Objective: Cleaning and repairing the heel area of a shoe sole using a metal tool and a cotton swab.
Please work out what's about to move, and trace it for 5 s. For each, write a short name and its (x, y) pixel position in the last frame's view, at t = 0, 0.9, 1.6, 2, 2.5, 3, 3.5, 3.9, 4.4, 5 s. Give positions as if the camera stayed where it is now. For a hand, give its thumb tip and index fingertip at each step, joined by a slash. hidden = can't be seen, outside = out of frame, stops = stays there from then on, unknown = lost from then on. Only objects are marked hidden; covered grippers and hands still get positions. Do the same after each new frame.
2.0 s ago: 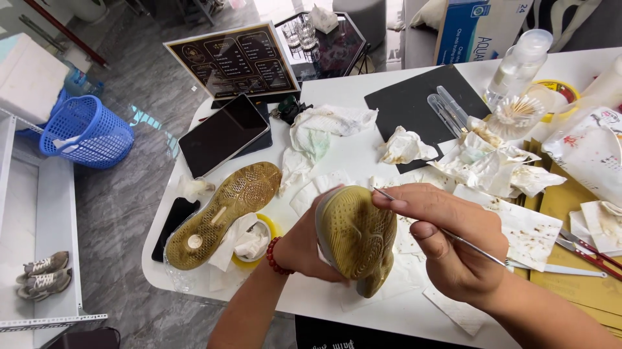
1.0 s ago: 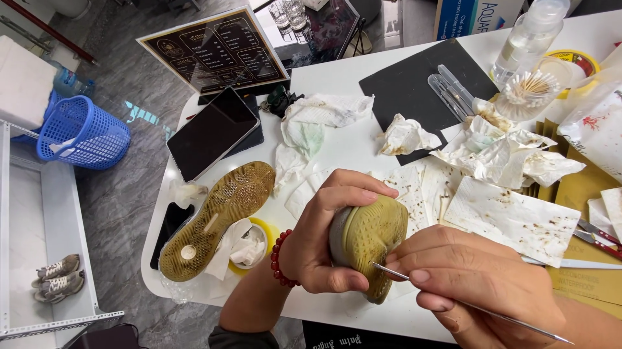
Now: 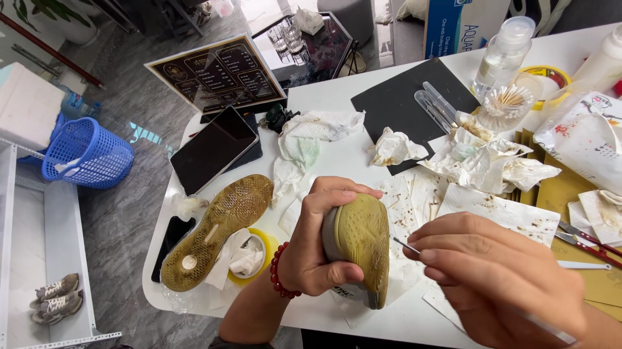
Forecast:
grey sneaker with tan rubber sole: (358, 244) (363, 241) (366, 240) (365, 240) (368, 240) (359, 238) (355, 233) (366, 234) (369, 232) (357, 232)
thin metal pick tool: (483, 290) (451, 269) (458, 280) (458, 288) (465, 295) (454, 258) (446, 294) (464, 260) (462, 240) (450, 237)
left hand: (358, 275)/(349, 200) (361, 279)/(356, 197) (360, 279)/(356, 196) (363, 281)/(358, 198) (364, 283)/(361, 198) (352, 281)/(357, 197) (368, 271)/(351, 192) (387, 267)/(360, 191) (385, 269)/(362, 192) (350, 259)/(350, 185)
right hand: (434, 253)/(426, 243) (409, 265)/(398, 251) (412, 264)/(403, 246) (406, 265)/(401, 249) (397, 281)/(400, 253) (415, 269)/(401, 254) (396, 255)/(398, 237) (419, 247)/(416, 234) (430, 244)/(427, 237) (413, 243)/(402, 236)

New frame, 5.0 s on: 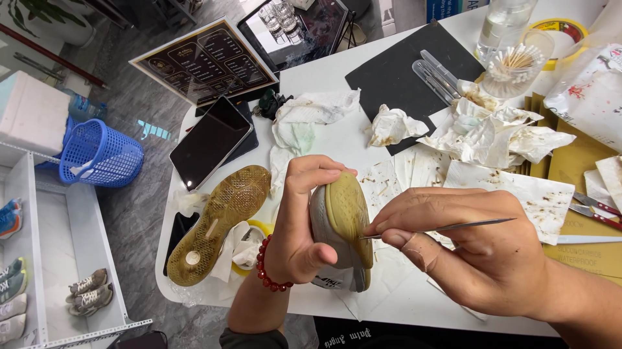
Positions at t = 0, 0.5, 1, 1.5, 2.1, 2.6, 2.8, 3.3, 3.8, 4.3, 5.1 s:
grey sneaker with tan rubber sole: (341, 228) (318, 239) (317, 235) (315, 237) (314, 244) (312, 243) (313, 244) (316, 241) (311, 244) (313, 246) (311, 238)
thin metal pick tool: (439, 229) (416, 250) (397, 262) (402, 253) (390, 275) (393, 283) (392, 284) (385, 278) (370, 271) (349, 219) (385, 274)
left hand: (331, 258)/(333, 176) (294, 242)/(306, 196) (290, 224)/(303, 206) (281, 222)/(293, 204) (289, 235)/(303, 219) (286, 234)/(302, 214) (288, 234)/(306, 216) (292, 236)/(312, 208) (286, 237)/(311, 207) (283, 235)/(306, 207) (278, 217)/(298, 208)
right hand: (399, 237)/(385, 231) (380, 252)/(367, 238) (368, 264)/(348, 250) (363, 255)/(351, 234) (359, 275)/(338, 255) (360, 279)/(341, 260) (359, 281)/(339, 261) (339, 282)/(331, 256) (330, 283)/(318, 274) (333, 253)/(346, 255) (343, 269)/(340, 253)

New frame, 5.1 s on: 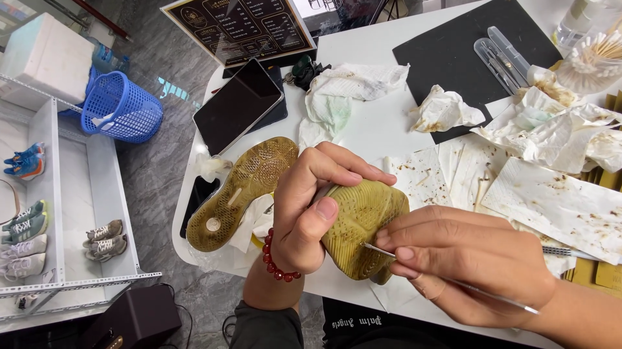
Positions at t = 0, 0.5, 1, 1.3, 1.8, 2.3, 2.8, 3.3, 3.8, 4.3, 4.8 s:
grey sneaker with tan rubber sole: (363, 227) (365, 227) (367, 228) (369, 229) (368, 226) (372, 229) (368, 224) (358, 191) (368, 217) (374, 226) (388, 223)
thin metal pick tool: (451, 278) (447, 293) (436, 307) (433, 312) (443, 308) (441, 308) (408, 255) (343, 221) (399, 220) (506, 251) (592, 303)
left hand: (329, 199)/(350, 191) (333, 200)/(354, 190) (334, 204)/(354, 190) (334, 206)/(353, 192) (333, 200)/(350, 190) (337, 203)/(358, 190) (347, 205)/(362, 187) (343, 191)/(360, 179) (338, 187)/(355, 172) (337, 198)/(356, 185) (335, 221)/(366, 184)
right hand: (397, 265)/(398, 248) (388, 274)/(388, 253) (384, 284)/(390, 264) (382, 286)/(391, 274) (394, 293)/(395, 273) (387, 292)/(394, 269) (377, 285)/(406, 278) (387, 265)/(399, 267) (382, 256)/(405, 252) (449, 257)/(444, 254) (558, 292)/(563, 286)

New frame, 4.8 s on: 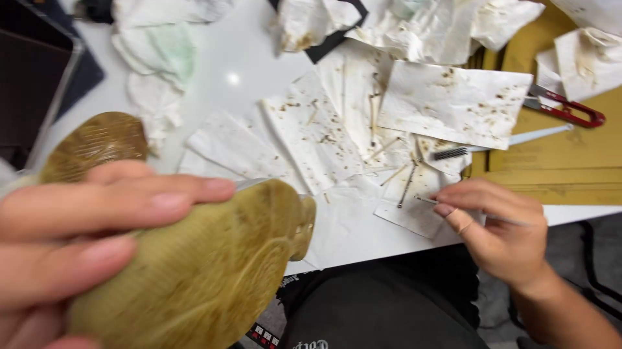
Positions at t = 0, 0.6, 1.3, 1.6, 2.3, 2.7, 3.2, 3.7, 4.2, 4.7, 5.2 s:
grey sneaker with tan rubber sole: (190, 267) (221, 227) (229, 231) (229, 233) (188, 224) (140, 237) (151, 233) (163, 221) (159, 222) (158, 222) (160, 227)
thin metal pick tool: (468, 210) (484, 233) (492, 218) (495, 217) (463, 220) (361, 214) (308, 240) (297, 259) (285, 265) (288, 270) (292, 282)
left hand: (66, 323)/(117, 226) (126, 203)/(186, 181) (148, 209)/(202, 187) (148, 209)/(205, 186) (100, 201)/(126, 177) outside/(17, 185) (32, 211)/(77, 187) (47, 204)/(87, 176) (44, 198)/(93, 172) (47, 200)/(91, 173) (56, 208)/(107, 178)
right hand: (442, 209)/(445, 202) (458, 223)/(458, 215) (467, 211)/(459, 207) (470, 211)/(462, 211) (431, 213)/(433, 203) (307, 228)/(286, 221) (268, 233)/(256, 223) (259, 250)/(243, 243) (254, 253)/(227, 247) (250, 254)/(227, 252) (242, 268)/(222, 256)

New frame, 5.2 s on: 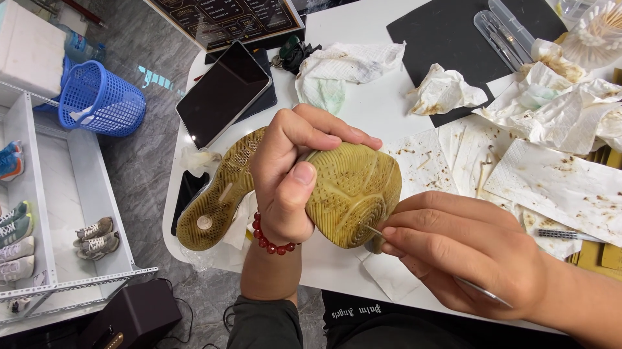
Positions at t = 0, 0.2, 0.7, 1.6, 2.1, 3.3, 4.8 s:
grey sneaker with tan rubber sole: (352, 195) (356, 204) (357, 205) (350, 202) (356, 210) (353, 190) (354, 185)
thin metal pick tool: (440, 267) (443, 225) (425, 244) (430, 278) (416, 234) (437, 271) (433, 282)
left hand: (306, 163)/(325, 155) (311, 176)/(331, 166) (318, 180)/(333, 167) (306, 174)/(323, 165) (318, 185)/(336, 174) (308, 159)/(324, 143) (309, 155)/(324, 140)
right hand: (390, 247)/(390, 229) (404, 240)/(395, 236) (390, 260)/(382, 265) (389, 249)/(381, 237) (390, 256)/(388, 248) (394, 250)/(390, 238) (388, 252)/(385, 237)

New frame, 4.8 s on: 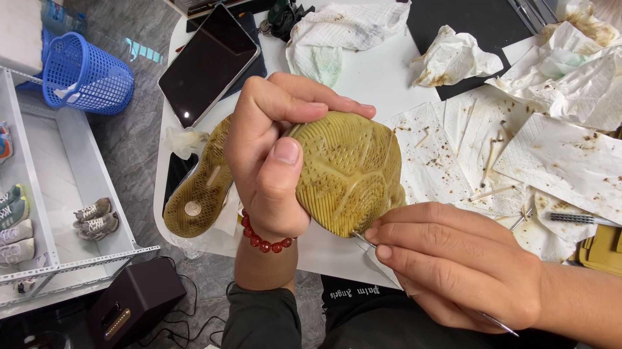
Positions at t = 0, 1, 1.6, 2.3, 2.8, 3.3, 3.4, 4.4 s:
grey sneaker with tan rubber sole: (345, 174) (350, 176) (352, 182) (326, 194) (338, 187) (341, 196) (342, 200) (349, 231)
thin metal pick tool: (435, 284) (438, 281) (496, 243) (542, 213) (493, 189) (494, 179) (498, 177) (499, 277)
left hand: (289, 142)/(309, 121) (292, 145)/(311, 129) (302, 148)/(322, 127) (256, 135)/(284, 130) (266, 126)/(298, 118) (277, 139)/(301, 139) (276, 143)/(300, 139) (303, 193)/(332, 177)
right hand: (385, 247)/(382, 233) (392, 250)/(383, 236) (379, 278)/(379, 259) (486, 224)/(481, 215) (475, 197)/(482, 192) (473, 187)/(490, 184) (474, 188)/(490, 184) (433, 246)/(446, 238)

